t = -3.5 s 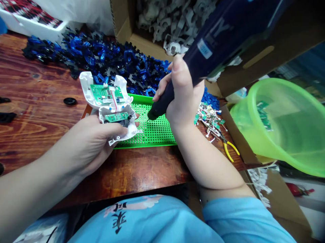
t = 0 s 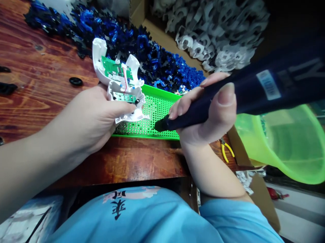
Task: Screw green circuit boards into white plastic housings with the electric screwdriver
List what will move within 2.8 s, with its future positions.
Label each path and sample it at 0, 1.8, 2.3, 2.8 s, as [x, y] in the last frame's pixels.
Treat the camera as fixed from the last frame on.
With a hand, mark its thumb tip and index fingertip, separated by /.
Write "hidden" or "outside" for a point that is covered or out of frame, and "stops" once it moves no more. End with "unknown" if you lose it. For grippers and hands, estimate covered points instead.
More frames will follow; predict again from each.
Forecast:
dark blue electric screwdriver: [249, 91] hidden hidden [280, 126]
white plastic housing with two wired boards: [121, 84] [164, 176] [163, 177] [162, 179]
left hand: [137, 117]/[156, 86] [176, 190]/[169, 164] [175, 190]/[168, 160] [173, 200]/[172, 174]

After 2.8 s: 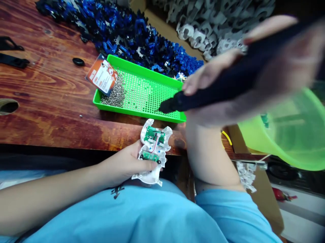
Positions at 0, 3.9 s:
dark blue electric screwdriver: [244, 71] [271, 103]

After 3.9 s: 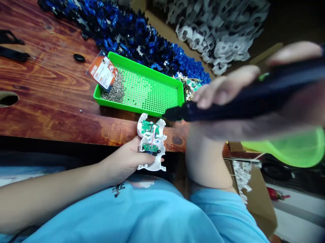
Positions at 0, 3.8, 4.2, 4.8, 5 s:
dark blue electric screwdriver: [259, 93] [298, 128] [304, 133] stops
white plastic housing with two wired boards: [151, 142] [158, 146] [158, 144] [159, 146] [160, 148]
left hand: [159, 161]/[162, 147] [164, 167]/[167, 153] [169, 161]/[163, 135] [164, 162]/[165, 142] [164, 160]/[162, 137]

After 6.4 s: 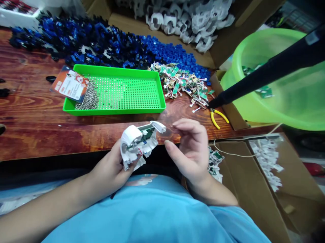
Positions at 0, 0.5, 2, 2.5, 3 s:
white plastic housing with two wired boards: [139, 144] [145, 153] [145, 149] [153, 149] [162, 158]
left hand: [137, 157]/[139, 142] [134, 163]/[148, 148] [138, 162]/[145, 154] [139, 159]/[149, 138] [136, 156]/[149, 127]
right hand: [162, 146]/[170, 129] [142, 168]/[148, 147] [144, 161]/[148, 141] [159, 166]/[162, 122] [177, 185]/[178, 133]

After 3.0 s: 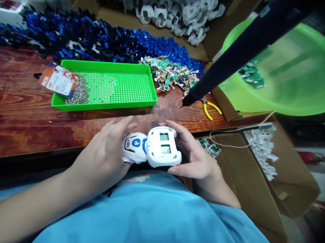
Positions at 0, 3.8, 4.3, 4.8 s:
left hand: [127, 148]/[137, 117] [154, 19]/[152, 12] [157, 22]/[155, 18] outside
right hand: [167, 173]/[167, 123] [226, 74]/[221, 80] [234, 69]/[230, 73] unknown

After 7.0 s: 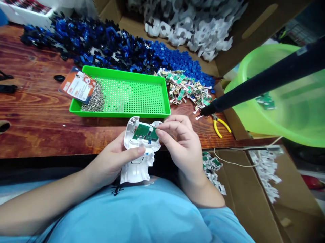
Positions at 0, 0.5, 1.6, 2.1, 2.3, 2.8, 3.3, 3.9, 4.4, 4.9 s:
white plastic housing: [139, 150] [140, 149] [141, 153] [142, 151] [143, 153] [143, 152] [142, 155] [142, 157] [142, 156] [141, 154]
green circuit board: [146, 133] [143, 132] [145, 134] [149, 135] [152, 138] [151, 139] [148, 141] stops
left hand: [150, 148]/[147, 133] [149, 145]/[145, 132] [154, 154]/[151, 137] [154, 153]/[154, 137] [155, 154]/[156, 137] [153, 153]/[152, 136] [154, 154]/[152, 135] [153, 158]/[152, 137] [154, 156]/[152, 137] [151, 152]/[149, 136]
right hand: [157, 131]/[156, 128] [156, 132]/[152, 127] [150, 145]/[152, 146] [153, 147]/[155, 147] [154, 149]/[157, 151] [153, 149]/[156, 131] [152, 146]/[148, 135] [149, 136]/[149, 132] [150, 135]/[151, 133] [151, 133]/[153, 132]

